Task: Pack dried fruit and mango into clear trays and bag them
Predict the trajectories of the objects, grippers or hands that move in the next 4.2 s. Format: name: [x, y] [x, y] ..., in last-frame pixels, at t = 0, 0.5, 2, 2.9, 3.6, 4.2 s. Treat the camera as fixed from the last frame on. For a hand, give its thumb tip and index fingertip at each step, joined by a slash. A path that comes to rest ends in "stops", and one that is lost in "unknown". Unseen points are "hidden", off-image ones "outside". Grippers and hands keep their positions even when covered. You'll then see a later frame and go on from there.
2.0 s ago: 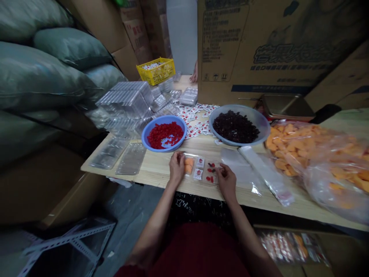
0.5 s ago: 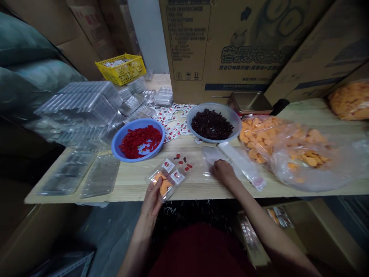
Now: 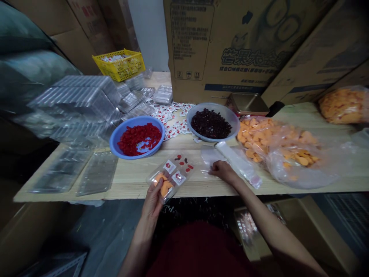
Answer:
clear tray packed with dried fruit: [172, 175] [174, 175] [203, 178] [216, 179] [225, 168] [225, 170]
clear plastic bag: [216, 162] hidden [217, 169] [223, 172] [230, 168] [228, 173]
left hand: [165, 179]/[165, 173] [166, 177]/[166, 171] [197, 181]/[196, 176] [214, 178]/[211, 176] [213, 182]/[212, 177] [210, 184]/[207, 185]

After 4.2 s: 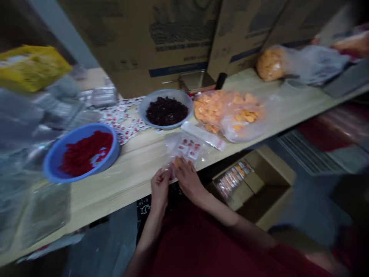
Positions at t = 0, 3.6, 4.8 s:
clear compartment tray: hidden outside [138, 170]
left hand: [173, 171]/[173, 172] outside [126, 148]/[130, 146]

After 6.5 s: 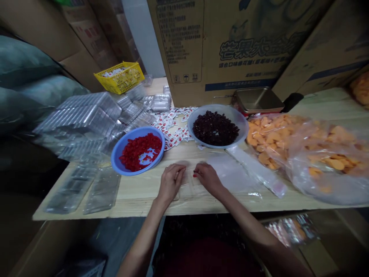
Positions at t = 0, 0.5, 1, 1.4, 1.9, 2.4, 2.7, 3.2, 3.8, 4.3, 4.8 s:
red dried fruit piece: hidden hidden [146, 159] [178, 174] [194, 186] stops
dark dried fruit piece: hidden hidden hidden [219, 136] [197, 181] [198, 187] stops
red dried fruit piece: hidden hidden hidden hidden hidden hidden hidden [157, 148] [201, 193] stops
left hand: [185, 171]/[188, 170] [148, 163]/[148, 161] [147, 163]/[146, 163] [176, 174]/[174, 172] [182, 175]/[185, 173] [157, 158]/[158, 155] [156, 157]/[157, 155] [159, 154]/[160, 153] [203, 194]/[203, 196] [187, 162]/[189, 161] [180, 149]/[182, 142]
right hand: [196, 173]/[195, 175] [219, 138]/[216, 138] [214, 136]/[213, 135] [219, 135]/[223, 126] [197, 181]/[196, 183] [200, 184]/[198, 187] [201, 185]/[197, 187] [205, 194]/[200, 191] [210, 195]/[205, 189] [210, 181]/[206, 175] [200, 153]/[196, 153]

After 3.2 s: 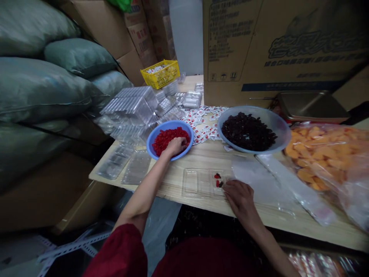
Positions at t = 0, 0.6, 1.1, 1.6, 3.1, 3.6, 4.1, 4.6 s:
small white and red sachet: hidden hidden hidden [207, 141] [206, 175] [207, 174] [206, 171] [206, 171]
red dried fruit piece: [184, 141] [225, 192] [224, 188] stops
left hand: [186, 147]/[186, 146] [227, 193]/[226, 196] [213, 159]/[215, 159] [207, 145]/[210, 139] [206, 191]/[203, 188] [210, 190]/[208, 186] [210, 188]/[211, 189] [210, 192]/[212, 184]
right hand: [229, 194]/[223, 190] [234, 196]/[230, 189] [236, 183]/[232, 176] [226, 154]/[221, 153] [217, 200]/[210, 198] [219, 200]/[212, 198] [220, 200]/[213, 198] [215, 191]/[210, 189]

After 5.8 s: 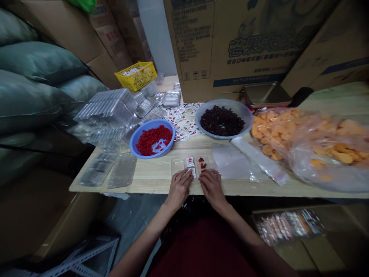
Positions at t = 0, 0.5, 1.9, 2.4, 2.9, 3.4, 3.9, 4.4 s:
dried mango slices: hidden hidden outside [195, 170] [187, 165] [177, 169] stops
left hand: [186, 186]/[196, 176] [179, 170]/[178, 156] [200, 167]/[204, 160] [191, 170]/[188, 163] [176, 164]/[177, 158] [176, 172]/[177, 168] [176, 170]/[180, 169] [158, 176]/[157, 165]
right hand: [201, 180]/[197, 182] [341, 155]/[335, 154] [366, 154]/outside [197, 170]/[201, 170] [188, 165]/[189, 162] [179, 174]/[173, 169] [183, 176]/[177, 178] [194, 169]/[187, 167]

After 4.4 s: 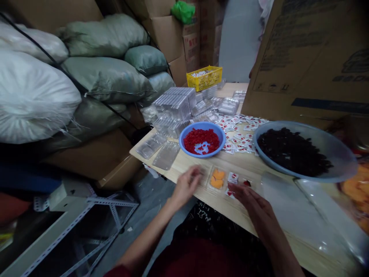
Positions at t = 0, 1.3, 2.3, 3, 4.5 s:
clear tray lid: hidden [163, 149] [234, 191] [234, 188] [230, 190]
dried mango slices: [217, 179] [217, 179] [217, 179] [217, 179] [216, 192]
small white and red sachet: [231, 192] [231, 192] [231, 192] [231, 192] [233, 201]
clear plastic bag: [295, 211] [295, 211] [295, 211] [295, 211] [293, 198]
left hand: [199, 175]/[201, 165] [159, 150]/[161, 150] [216, 188]/[218, 191] [218, 181]/[216, 171] [222, 192]/[221, 181]
right hand: [242, 189]/[232, 182] [248, 198]/[244, 192] [279, 206]/[285, 195] [262, 192]/[259, 191] [285, 206]/[288, 204]

